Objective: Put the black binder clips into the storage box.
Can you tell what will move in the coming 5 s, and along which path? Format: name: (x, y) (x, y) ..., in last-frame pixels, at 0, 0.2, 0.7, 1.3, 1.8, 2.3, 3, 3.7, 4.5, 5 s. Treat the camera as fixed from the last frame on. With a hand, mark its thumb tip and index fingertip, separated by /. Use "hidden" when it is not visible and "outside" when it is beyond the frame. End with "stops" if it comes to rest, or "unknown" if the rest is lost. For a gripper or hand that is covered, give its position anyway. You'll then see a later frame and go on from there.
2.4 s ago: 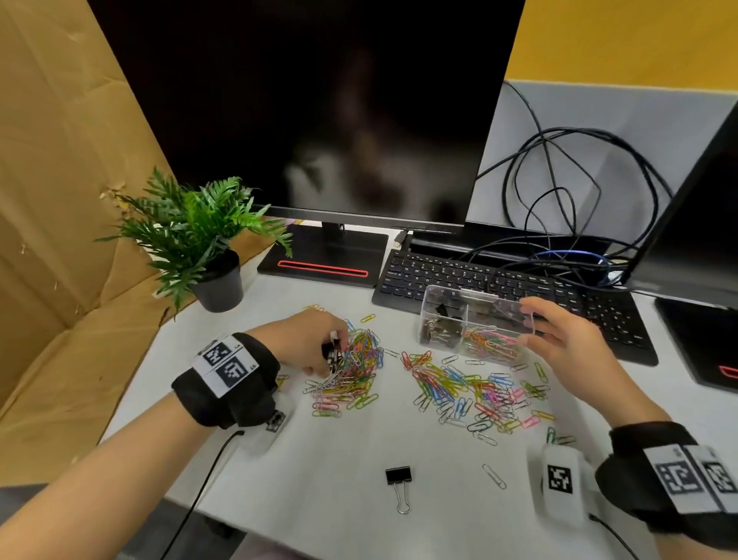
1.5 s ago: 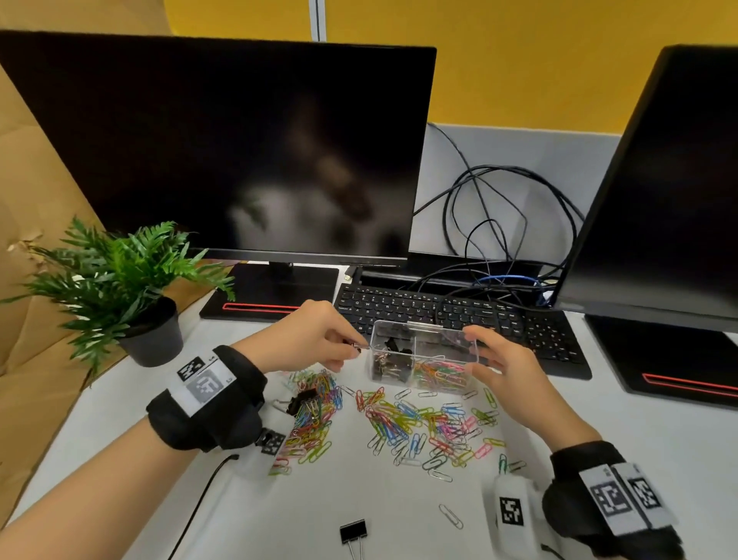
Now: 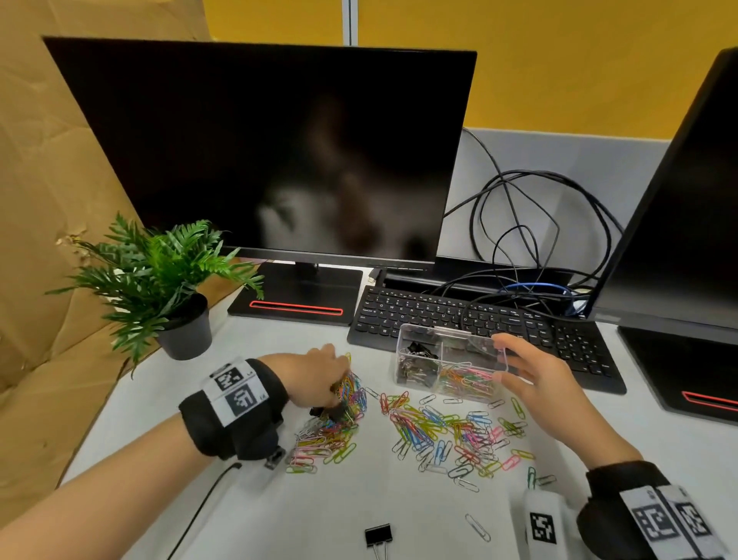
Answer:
large black binder clip: (336, 412) (375, 469) (375, 469) (375, 469) (375, 469) (375, 469) (375, 469) (384, 470) hidden hidden
small black binder clip: (317, 410) (317, 410) (317, 410) (317, 410) (317, 410) (339, 403) hidden hidden hidden hidden
left hand: (339, 402)/(345, 375) (364, 404)/(375, 376) (366, 424)/(385, 394) (305, 396)/(311, 381) (234, 454)/(249, 427) (349, 386)/(344, 380) (352, 396)/(347, 393) (374, 487)/(385, 469) (435, 351)/(432, 334) (432, 347)/(436, 321)

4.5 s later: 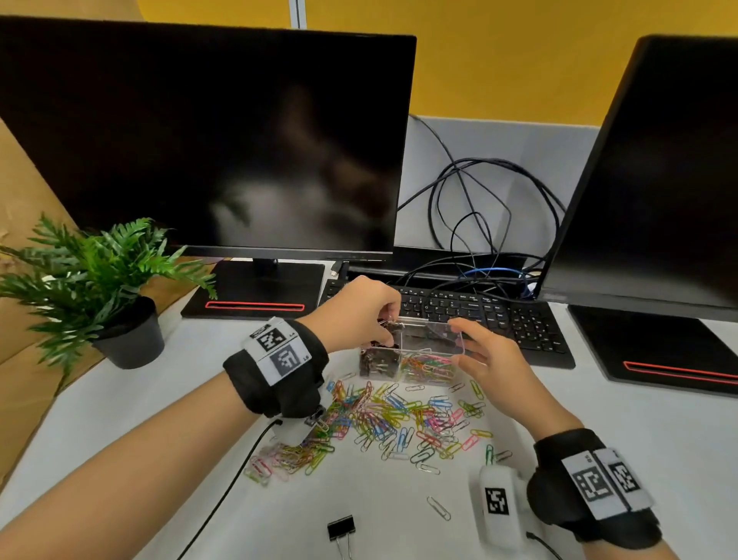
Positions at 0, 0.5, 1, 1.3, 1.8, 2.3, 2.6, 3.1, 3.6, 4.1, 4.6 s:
large black binder clip: (341, 532) (341, 532) (343, 534) (344, 524) (363, 484) (374, 431) (387, 322) hidden hidden hidden hidden
pile of colored paper clips: (375, 421) (375, 421) (375, 421) (375, 421) (375, 421) (375, 421) (375, 421) (375, 421) (375, 421) (375, 421) (350, 417)
left hand: (393, 340)/(390, 324) (391, 336)/(395, 311) (352, 540)/(370, 487) (344, 510)/(353, 499) (370, 511)/(374, 462) (373, 439)/(384, 433) (391, 333)/(397, 316) (376, 322)/(388, 316) (375, 311)/(383, 305) (381, 321)/(391, 316) (368, 349)/(380, 306)
right hand: (454, 358)/(447, 317) (454, 358)/(445, 319) (453, 359)/(446, 321) (453, 359)/(446, 322) (452, 358)/(446, 319) (453, 358)/(446, 319) (453, 357)/(446, 319) (474, 386)/(473, 357) (454, 413)/(449, 402) (453, 415)/(441, 401) (457, 446)/(454, 408)

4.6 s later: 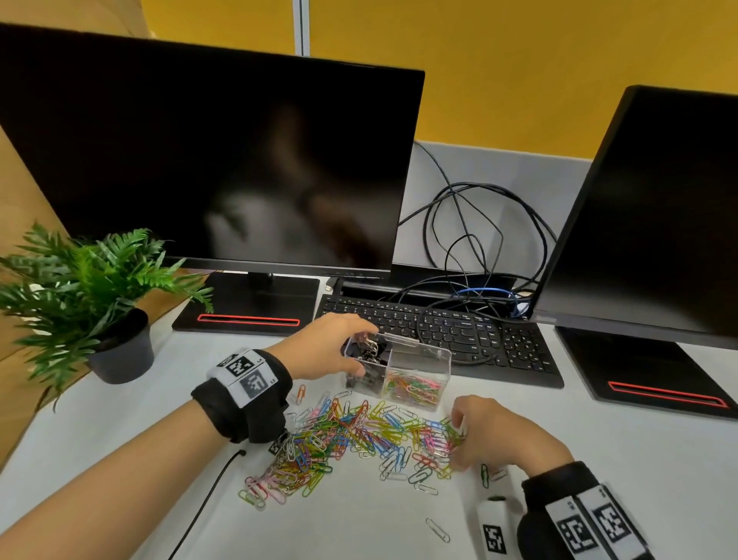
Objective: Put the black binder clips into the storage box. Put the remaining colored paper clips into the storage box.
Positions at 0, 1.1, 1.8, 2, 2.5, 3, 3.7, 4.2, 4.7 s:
pile of colored paper clips: (363, 440) (332, 448) (343, 448) (343, 448) (343, 448) (349, 445) (365, 449) (385, 473) (368, 434)
small bunch of bluish paper clips: hidden (388, 427) (419, 327) (408, 348) hidden hidden hidden hidden hidden
left hand: (366, 367)/(378, 324) (358, 370)/(364, 327) (356, 371)/(360, 323) (320, 386)/(316, 341) (306, 419)/(318, 402) (281, 493)/(294, 427) (267, 483)/(272, 463) (396, 478)/(403, 459) (427, 526)/(466, 508)
right hand: (454, 466)/(450, 428) (396, 433)/(385, 427) (431, 335)/(423, 329) (417, 345)/(409, 344) (459, 374)/(449, 381) (416, 452)/(410, 423) (496, 511)/(482, 469) (490, 483)/(477, 463) (478, 483)/(455, 429)

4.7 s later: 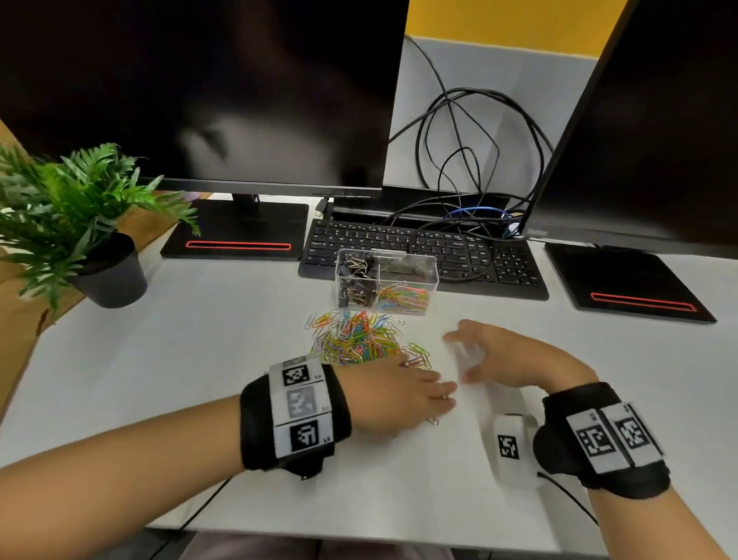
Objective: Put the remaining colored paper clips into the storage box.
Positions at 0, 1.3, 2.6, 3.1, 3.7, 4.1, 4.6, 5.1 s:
pile of colored paper clips: (363, 343) (379, 367) (377, 358) (377, 358) (377, 358) (377, 358) (387, 369) (374, 363)
chain of colored paper clips: hidden (373, 325) (410, 251) (421, 229) (418, 267) hidden hidden hidden
left hand: (418, 414)/(453, 399) (373, 333)/(376, 323) (411, 243)/(409, 236) (419, 218)/(417, 210) (412, 266)/(416, 257) (418, 309)/(419, 297) (374, 371)/(395, 336) (382, 343)/(387, 337)
right hand: (464, 379)/(445, 336) (416, 372)/(405, 349) (414, 362)/(409, 346) (414, 363)/(409, 346) (414, 363)/(408, 346) (416, 361)/(411, 346) stops

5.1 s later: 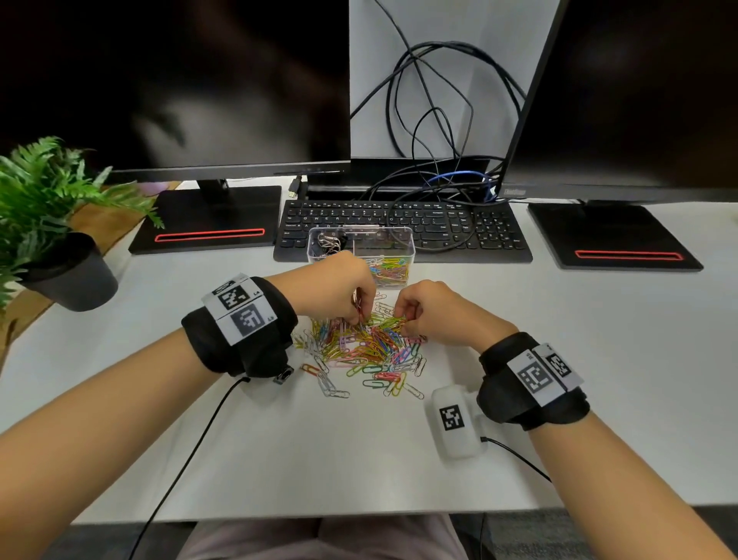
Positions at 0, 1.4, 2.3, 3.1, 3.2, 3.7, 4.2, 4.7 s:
small bunch of reddish paper clips: (360, 309) (384, 249) hidden hidden hidden hidden hidden hidden
bunch of yellow and pink paper clips: hidden hidden hidden (383, 310) (386, 303) (385, 232) hidden hidden
left hand: (361, 321)/(367, 314) (392, 241)/(392, 241) (374, 226)/(375, 224) (336, 265)/(336, 225) (336, 262)/(338, 228) stops
right hand: (399, 331)/(395, 317) (401, 330)/(396, 316) (378, 334)/(387, 305) (391, 314)/(393, 310) (395, 306)/(405, 303) (399, 232)/(392, 233) (398, 235)/(393, 227) (420, 390)/(411, 323)

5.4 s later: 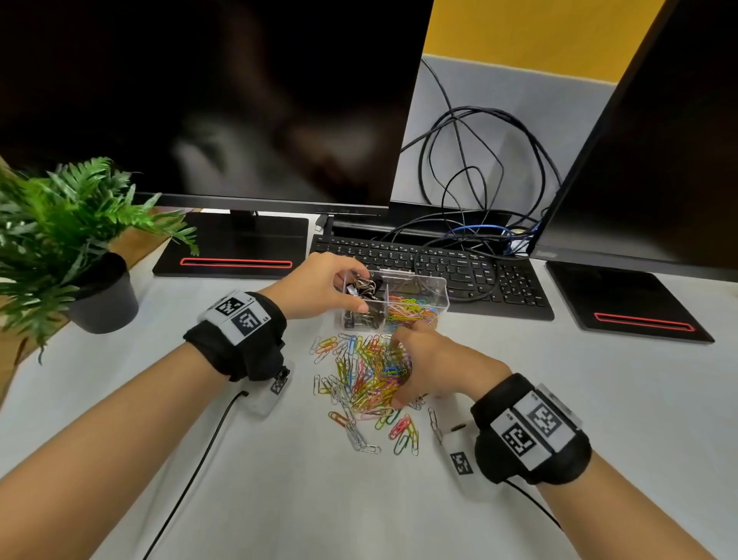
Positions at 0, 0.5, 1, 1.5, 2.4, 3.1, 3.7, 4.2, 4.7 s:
small bunch of pale paper clips: hidden (403, 352) (421, 280) hidden hidden hidden hidden hidden hidden
small bunch of pink paper clips: hidden hidden hidden hidden hidden (389, 348) (414, 279) hidden hidden
right hand: (393, 408)/(391, 348) (415, 354)/(406, 355) (429, 277)/(425, 278) (458, 285)/(441, 290) (368, 409)/(371, 342) (395, 355)/(401, 355) (416, 285)/(412, 282) (428, 276)/(412, 277) (346, 375)/(331, 348)

